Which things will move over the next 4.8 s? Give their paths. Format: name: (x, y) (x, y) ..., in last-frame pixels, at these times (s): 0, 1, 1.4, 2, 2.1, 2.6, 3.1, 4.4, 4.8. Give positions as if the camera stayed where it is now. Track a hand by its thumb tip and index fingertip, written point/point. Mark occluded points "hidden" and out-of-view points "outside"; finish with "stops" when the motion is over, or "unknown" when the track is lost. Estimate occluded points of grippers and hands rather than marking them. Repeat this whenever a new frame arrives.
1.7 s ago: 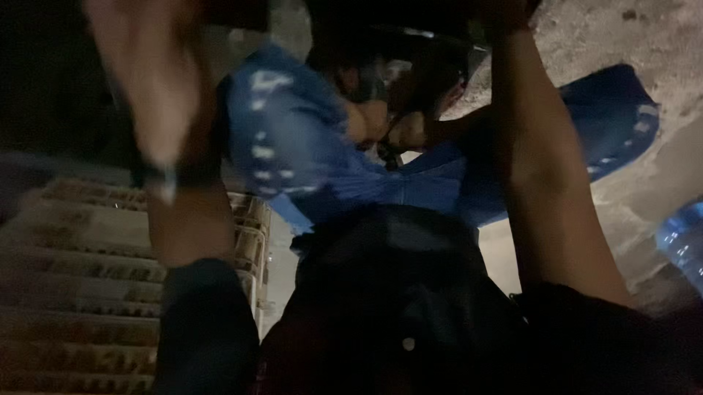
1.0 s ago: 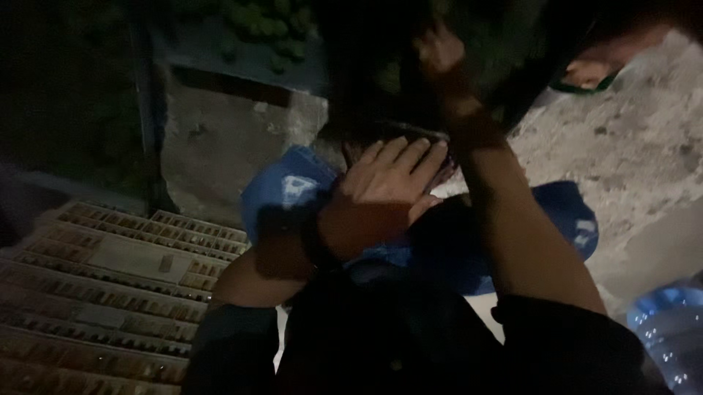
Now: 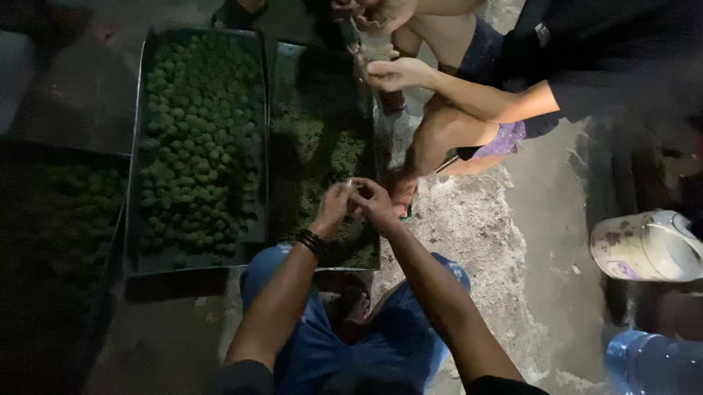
lump of green paste: (351, 201) (335, 187) (329, 201) (329, 200) (326, 199) (332, 192) (336, 197) (326, 194) (331, 198)
left hand: (349, 183)/(348, 184) (335, 165)/(335, 171) (320, 172)/(329, 192) (322, 177)/(328, 179) (320, 172)/(327, 185) (330, 172)/(337, 175) (329, 176)/(338, 181) (328, 166)/(329, 175) (331, 173)/(339, 181)
right hand: (351, 193)/(350, 183) (373, 172)/(373, 170) (340, 190)/(345, 188) (362, 184)/(363, 192) (372, 178)/(370, 199) (359, 182)/(359, 184) (363, 185)/(361, 185) (363, 175)/(359, 188) (352, 184)/(350, 183)

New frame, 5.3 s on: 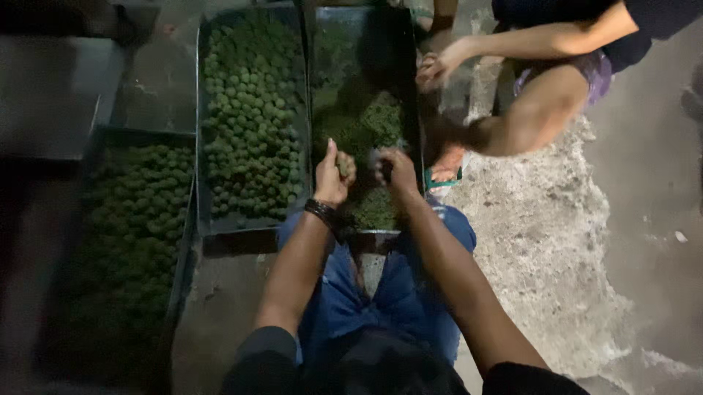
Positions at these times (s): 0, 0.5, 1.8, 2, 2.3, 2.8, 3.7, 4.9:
left hand: (335, 141)/(341, 157) (333, 133)/(341, 152) (344, 138)/(356, 144) (333, 133)/(341, 155) (336, 137)/(349, 145) (338, 140)/(350, 156) (335, 139)/(342, 155) (334, 134)/(339, 157)

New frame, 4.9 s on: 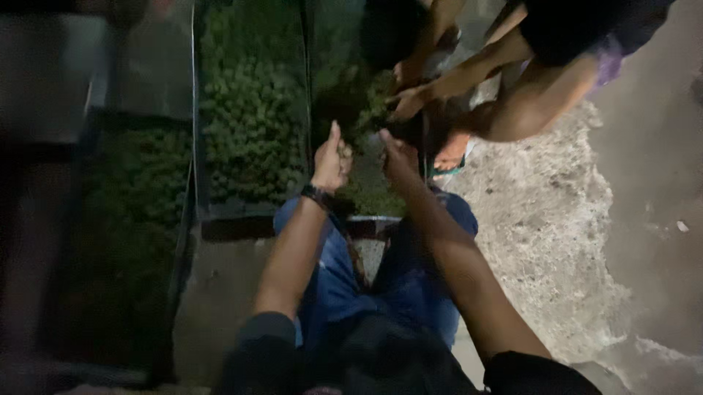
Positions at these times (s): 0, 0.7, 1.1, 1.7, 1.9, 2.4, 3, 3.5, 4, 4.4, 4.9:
lump of green paste: hidden hidden hidden hidden hidden hidden hidden (377, 173) (382, 177) (366, 178) (355, 165)
left hand: (333, 127)/(339, 151) (279, 166)/(300, 179) (236, 193)/(251, 202) (353, 225)/(342, 218) (356, 235)/(352, 226) (350, 222)/(342, 219) (341, 132)/(337, 125) (370, 160)/(374, 167) (371, 162)/(377, 165) (364, 159)/(368, 160) (349, 150)/(359, 156)
right hand: (383, 135)/(385, 158) (384, 153)/(388, 167) (324, 157)/(323, 156) (368, 218)/(374, 213) (347, 209)/(339, 202) (347, 214)/(348, 209) (391, 137)/(392, 134) (370, 175)/(372, 158) (392, 166)/(389, 155) (399, 158)/(396, 159) (387, 153)/(392, 145)

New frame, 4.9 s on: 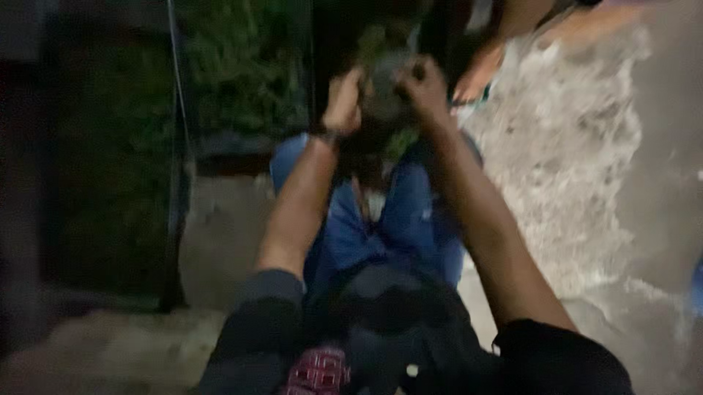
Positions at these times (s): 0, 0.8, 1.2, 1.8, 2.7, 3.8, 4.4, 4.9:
lump of green paste: (362, 88) (365, 105) (366, 113) (379, 102) (361, 101) (362, 92) (359, 100) (355, 111)
left hand: (357, 67)/(367, 77) (351, 88)/(359, 96) (357, 102)/(361, 113) (386, 87)/(384, 97) (352, 77)/(361, 83) (344, 60)/(359, 80) (340, 83)/(354, 86) (341, 95)/(350, 87)
right hand: (401, 77)/(409, 68) (379, 96)/(378, 94) (375, 110)/(375, 96) (383, 105)/(390, 88) (403, 88)/(398, 86) (413, 77)/(406, 81) (426, 84)/(419, 87) (424, 78)/(414, 86)

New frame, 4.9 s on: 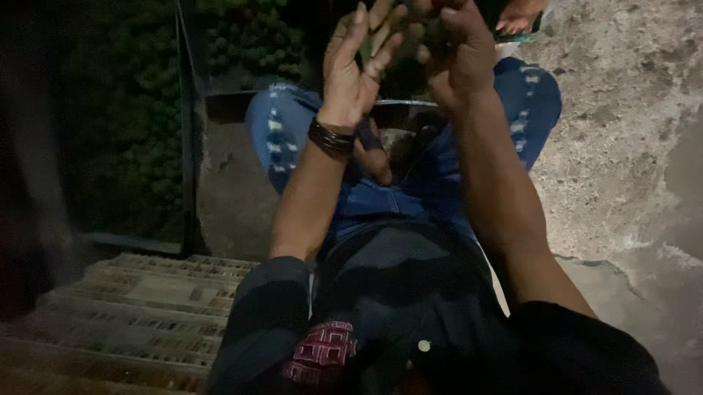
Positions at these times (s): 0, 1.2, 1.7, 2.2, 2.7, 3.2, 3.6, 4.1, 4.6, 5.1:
lump of green paste: (370, 44) (359, 59) (373, 57) (380, 51) (391, 35) (393, 49) (401, 41) (406, 32) (402, 37) (394, 36)
ball of green paste: (437, 35) (454, 48) (441, 55) (448, 46) (454, 39) (457, 41) (470, 39) (474, 40) (467, 48) (472, 46)
left hand: (352, 19)/(364, 6) (342, 26)/(364, 36) (358, 27)/(376, 24) (353, 29)/(372, 25) (361, 13)/(381, 18) (360, 10)/(382, 20) (366, 7)/(393, 11) (372, 6)/(397, 11) (366, 8)/(392, 14) (368, 24)/(384, 13)
right hand: outside/(454, 11) (482, 10)/(453, 24) (462, 17)/(444, 28) (476, 14)/(457, 21) (482, 15)/(473, 14) (489, 13)/(476, 12) (502, 13)/(485, 22) outside/(499, 43) outside/(487, 38) (505, 2)/(486, 41)

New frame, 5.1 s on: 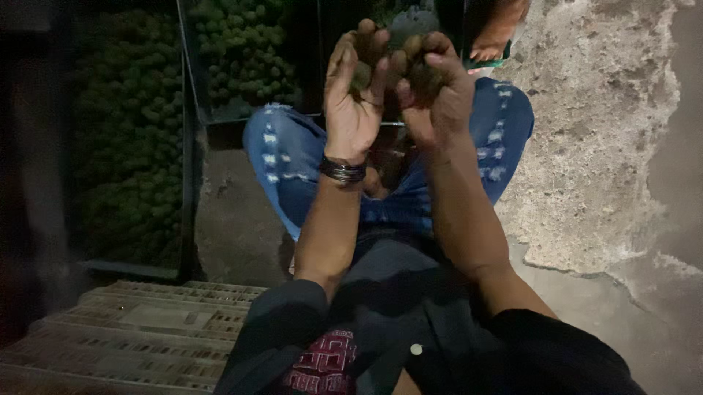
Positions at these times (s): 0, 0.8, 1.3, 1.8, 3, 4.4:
left hand: (339, 66)/(350, 56) (327, 67)/(352, 88) (183, 71)/(172, 45) (392, 60)/(389, 41) (330, 26)/(335, 24) (356, 63)/(369, 67)
right hand: (444, 39)/(433, 70) (451, 52)/(437, 91) (342, 1)/outside (409, 60)/(400, 64) (388, 112)/(389, 104) (393, 63)/(386, 69)

